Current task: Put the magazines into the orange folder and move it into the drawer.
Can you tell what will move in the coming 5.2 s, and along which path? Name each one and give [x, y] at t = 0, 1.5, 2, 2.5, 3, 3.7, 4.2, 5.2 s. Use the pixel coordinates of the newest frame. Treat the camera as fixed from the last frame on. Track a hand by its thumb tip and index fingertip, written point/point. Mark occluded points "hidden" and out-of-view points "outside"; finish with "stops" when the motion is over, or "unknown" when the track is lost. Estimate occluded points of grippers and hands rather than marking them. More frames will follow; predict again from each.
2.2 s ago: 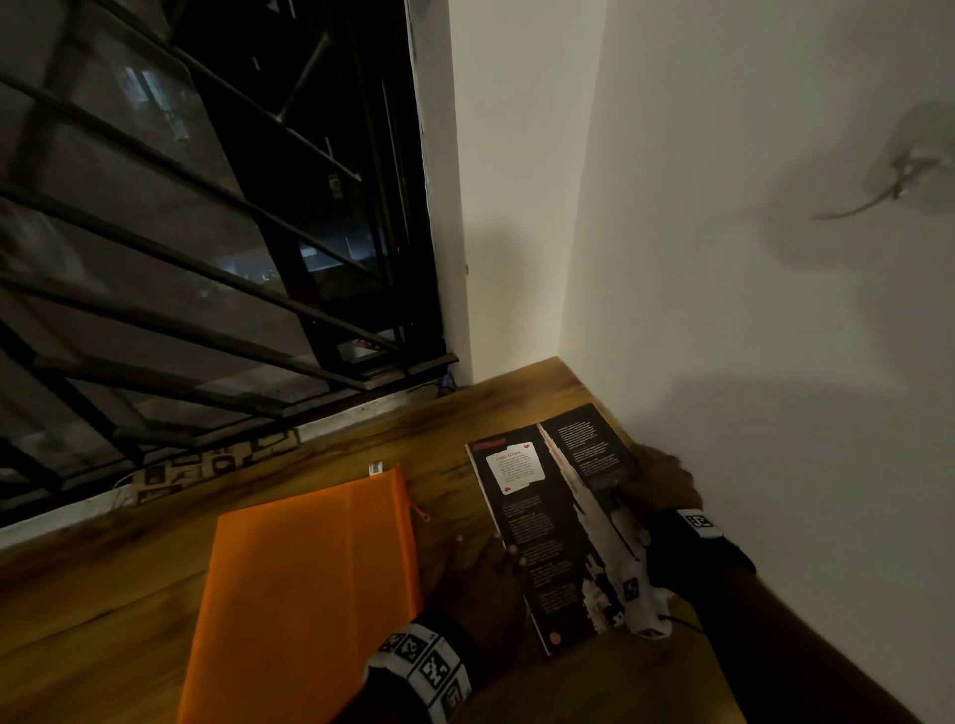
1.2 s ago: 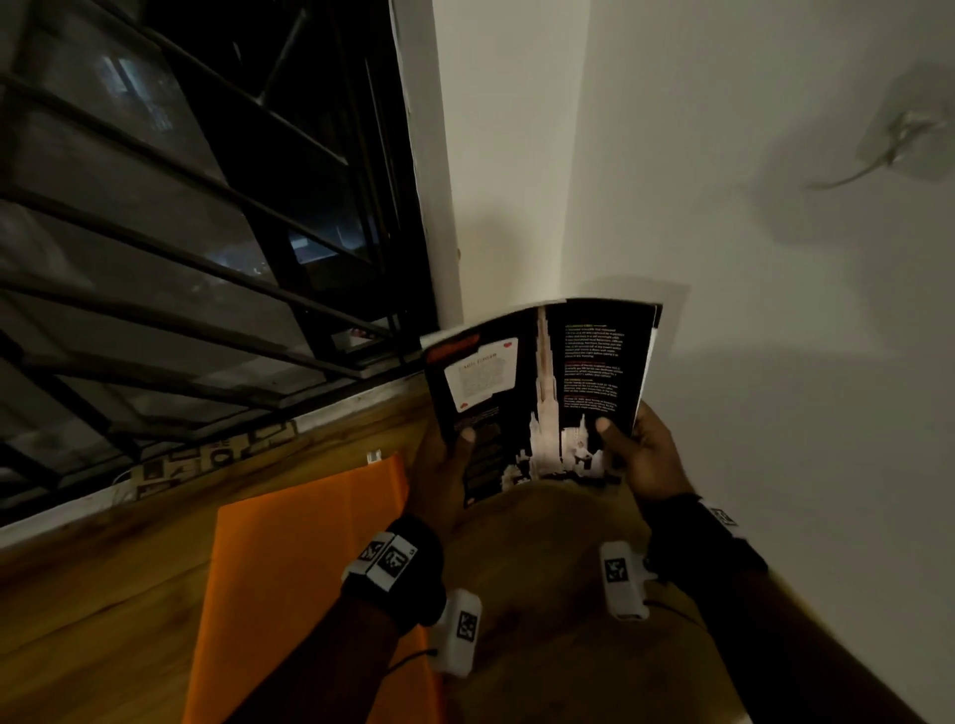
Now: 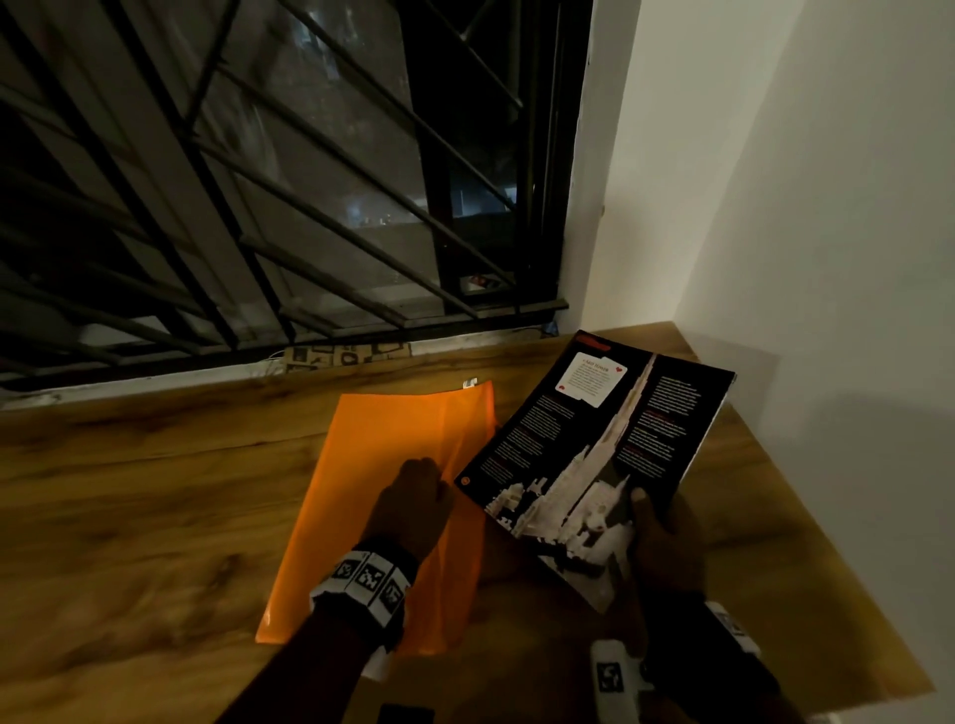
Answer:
black magazines with a tower picture: [597, 455] [463, 491] [425, 492] [437, 484] [459, 482] [603, 530] stops
translucent orange folder: [385, 505] [405, 494] [414, 493] [432, 490] [459, 484] [607, 533] stops
left hand: [446, 479]/[437, 475] [489, 487]/[482, 472] [490, 538]/[478, 489] [476, 505]/[464, 494] [480, 611]/[467, 534] [519, 622]/[495, 537] outside outside
right hand: [641, 488]/[636, 473] [495, 495]/[488, 486] [500, 516]/[496, 502] [548, 479]/[542, 463] [532, 540]/[509, 510] [629, 659]/[617, 604] outside outside

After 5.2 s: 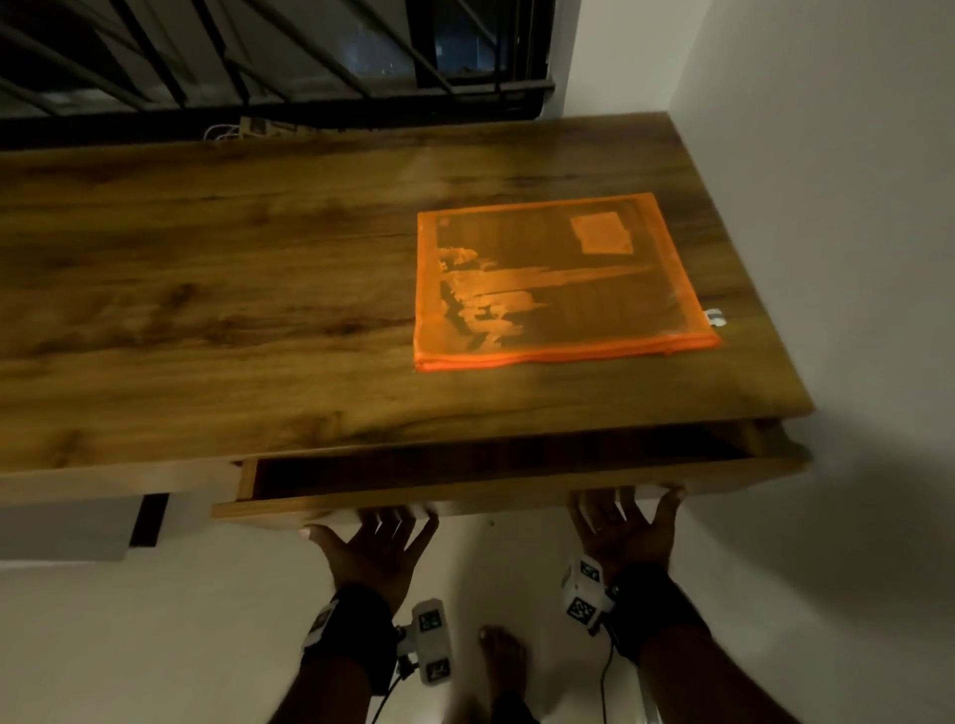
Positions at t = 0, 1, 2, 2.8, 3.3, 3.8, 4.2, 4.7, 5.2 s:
black magazines with a tower picture: [552, 279] [552, 279] [552, 279] [538, 298] [518, 511] outside [509, 573] [505, 541] [502, 550]
translucent orange folder: [555, 281] [555, 281] [555, 281] [539, 300] [520, 502] [523, 708] [510, 560] [506, 532] [500, 493]
wooden desk drawer: [510, 478] [513, 521] [513, 521] [513, 521] [513, 521] [513, 521] [513, 521] [513, 521] [507, 543]
left hand: [304, 525]/[376, 492] outside [447, 341]/[428, 341] [420, 328]/[417, 330] [354, 535]/[346, 502] outside/[330, 695] [367, 603]/[373, 585] [381, 609]/[365, 559] outside
right hand: [675, 481]/[612, 471] outside/[695, 694] [697, 315]/[709, 325] [668, 317]/[666, 322] [694, 513]/[689, 512] [723, 691]/[713, 689] [678, 596]/[677, 584] [672, 588]/[664, 552] [642, 713]/[578, 679]

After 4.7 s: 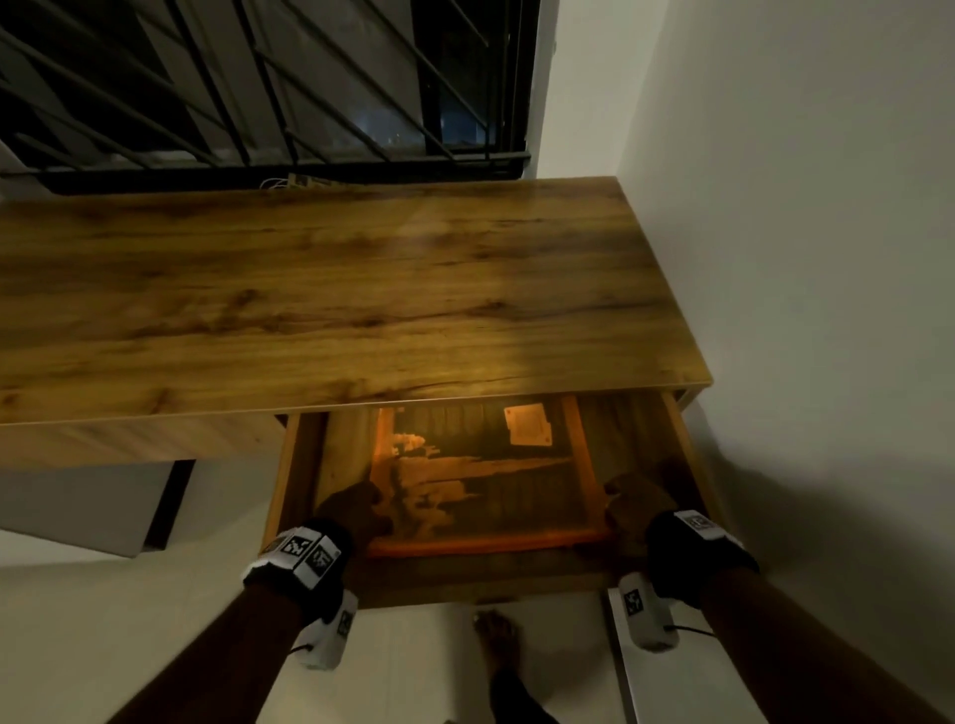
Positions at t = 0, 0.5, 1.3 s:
translucent orange folder: [486, 473] [482, 444] [482, 444]
wooden desk drawer: [492, 500] [489, 502] [486, 446]
left hand: [390, 524]/[377, 494] [425, 673]/[435, 621] [431, 465]/[423, 371]
right hand: [610, 509]/[608, 490] [579, 575]/[536, 564] [551, 452]/[549, 382]

